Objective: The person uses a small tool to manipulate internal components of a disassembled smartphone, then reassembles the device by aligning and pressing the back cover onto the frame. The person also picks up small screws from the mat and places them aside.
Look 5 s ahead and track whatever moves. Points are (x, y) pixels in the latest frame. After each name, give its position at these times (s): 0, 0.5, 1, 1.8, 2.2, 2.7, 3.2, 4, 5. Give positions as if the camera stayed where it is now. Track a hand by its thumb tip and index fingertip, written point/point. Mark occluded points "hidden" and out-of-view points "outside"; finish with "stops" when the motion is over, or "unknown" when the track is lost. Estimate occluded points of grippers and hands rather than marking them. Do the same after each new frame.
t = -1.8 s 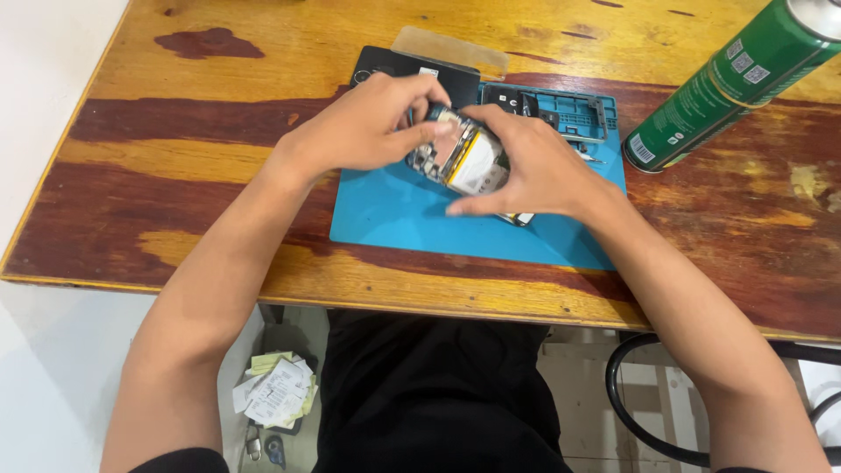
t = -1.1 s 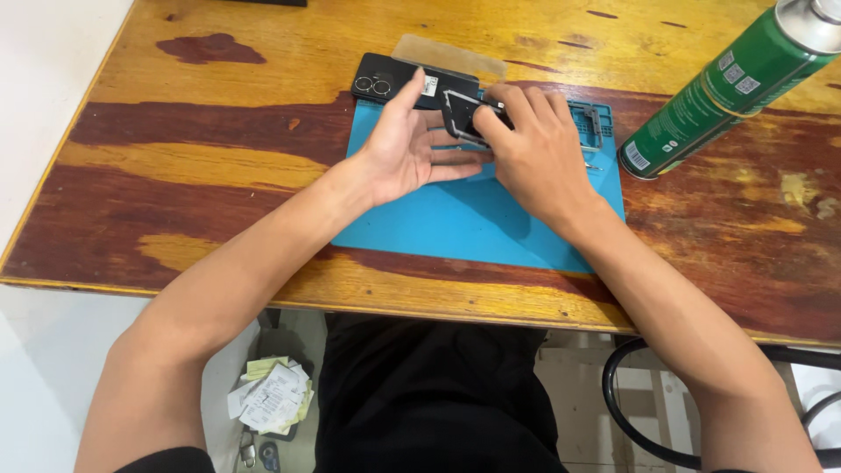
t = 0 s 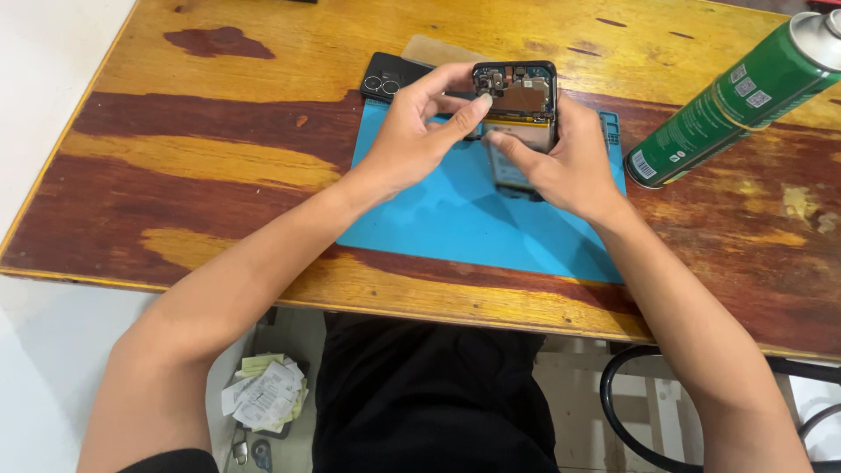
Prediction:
opened smartphone with exposed battery: (518, 129) (499, 118) (504, 121) (499, 117) (506, 115) (505, 116) (506, 118) (504, 117) (489, 119)
left hand: (484, 106)/(490, 75) (476, 100)/(470, 91) (484, 108)/(476, 95) (472, 93)/(473, 45) (484, 109)/(491, 57) (482, 109)/(489, 58) (485, 111)/(492, 61) (473, 100)/(485, 51) (477, 99)/(458, 52)
right hand: (494, 139)/(500, 103) (496, 125)/(544, 49) (505, 120)/(540, 56) (511, 108)/(516, 70) (498, 118)/(521, 68) (496, 121)/(520, 73) (499, 121)/(519, 71) (494, 120)/(525, 57) (492, 125)/(507, 97)

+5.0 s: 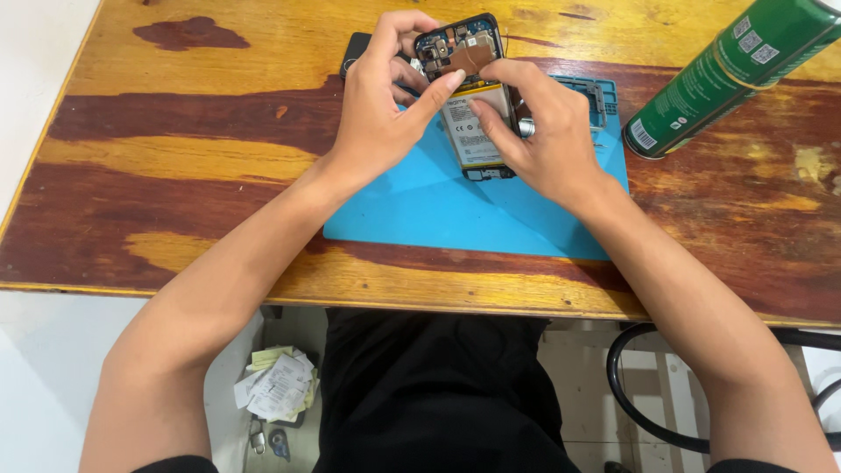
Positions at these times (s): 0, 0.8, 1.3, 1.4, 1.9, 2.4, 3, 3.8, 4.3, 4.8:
opened smartphone with exposed battery: (472, 100) (471, 81) (492, 90) (476, 93) (482, 92) (479, 95) (479, 96) (466, 100) (465, 103) (433, 116)
left hand: (457, 78)/(433, 28) (434, 52)/(428, 13) (409, 34)/(460, 66) (406, 38)/(458, 64) (427, 47)/(457, 57) (439, 64)/(459, 68) (445, 72)/(460, 78) (465, 97)/(455, 56) (446, 67)/(449, 20) (408, 116)/(409, 62)
right hand: (476, 105)/(488, 74) (483, 104)/(520, 47) (476, 132)/(453, 107) (479, 114)/(456, 90) (493, 87)/(523, 25) (491, 86)/(514, 36) (486, 93)/(517, 47) (491, 89)/(516, 46) (489, 94)/(500, 49) (461, 157)/(466, 90)

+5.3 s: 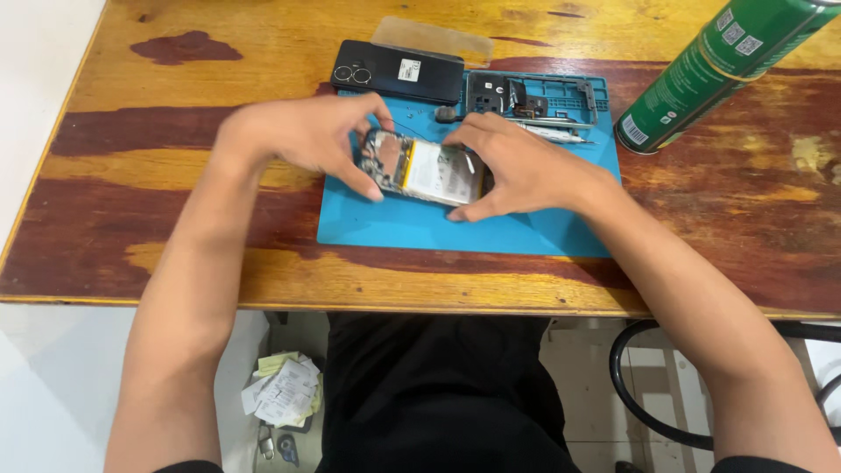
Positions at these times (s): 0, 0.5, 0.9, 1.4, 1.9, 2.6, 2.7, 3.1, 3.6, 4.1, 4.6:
opened smartphone with exposed battery: (424, 169) (442, 187) (446, 188) (447, 187) (448, 187) (445, 187) (446, 187) (446, 186) (447, 186) (438, 191) (438, 191)
gray phone midframe with black plate: (531, 99) (531, 99) (507, 102) (518, 79) (529, 76) (526, 89) stops
silver precision screwdriver: (552, 135) (552, 135) (552, 135) (552, 135) (552, 135) (526, 144) (532, 157) (539, 149) (534, 156) hidden hidden
left hand: (375, 202)/(390, 123) (390, 222)/(389, 154) (390, 222)/(395, 156) (393, 221)/(396, 156) (396, 221)/(398, 156) (391, 223)/(396, 155) (392, 224)/(397, 155) (392, 223)/(398, 154) (395, 219)/(395, 156) (438, 158)/(432, 142) (436, 150)/(434, 139)
right hand: (460, 222)/(449, 142) (488, 144)/(486, 117) (537, 129)/(528, 114) (553, 81)/(546, 74) (568, 90)/(548, 94) (544, 161)/(536, 141) (550, 167)/(541, 147) (566, 138)/(546, 124) (545, 144)/(544, 131) (470, 164)/(469, 155) (458, 150)/(448, 140)

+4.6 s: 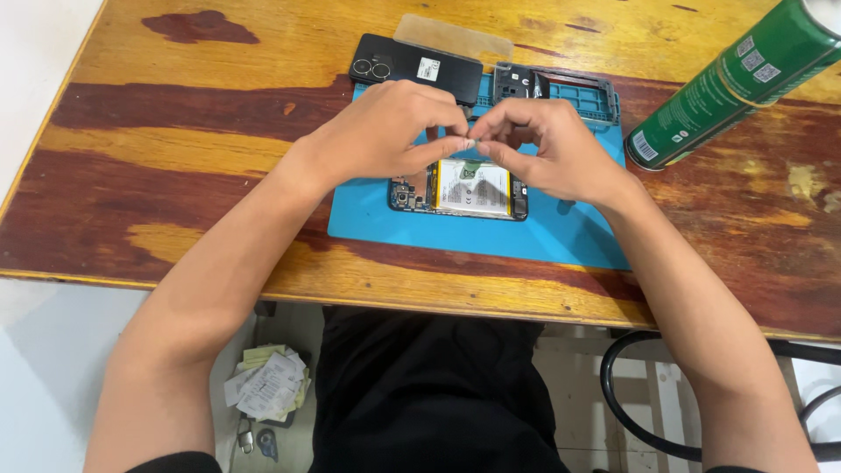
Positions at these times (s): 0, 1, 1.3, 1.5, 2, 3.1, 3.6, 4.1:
left hand: (461, 147)/(459, 136) (442, 145)/(429, 134) (456, 140)/(458, 123) (459, 137)/(463, 122) (435, 123)/(426, 130) (425, 175)/(415, 129) (393, 219)/(418, 148) (398, 220)/(421, 150)
right hand: (482, 149)/(472, 138) (462, 162)/(445, 145) (463, 151)/(450, 118) (464, 144)/(470, 129) (462, 176)/(464, 172) (452, 201)/(440, 193) (455, 206)/(442, 198) (445, 202)/(435, 197)

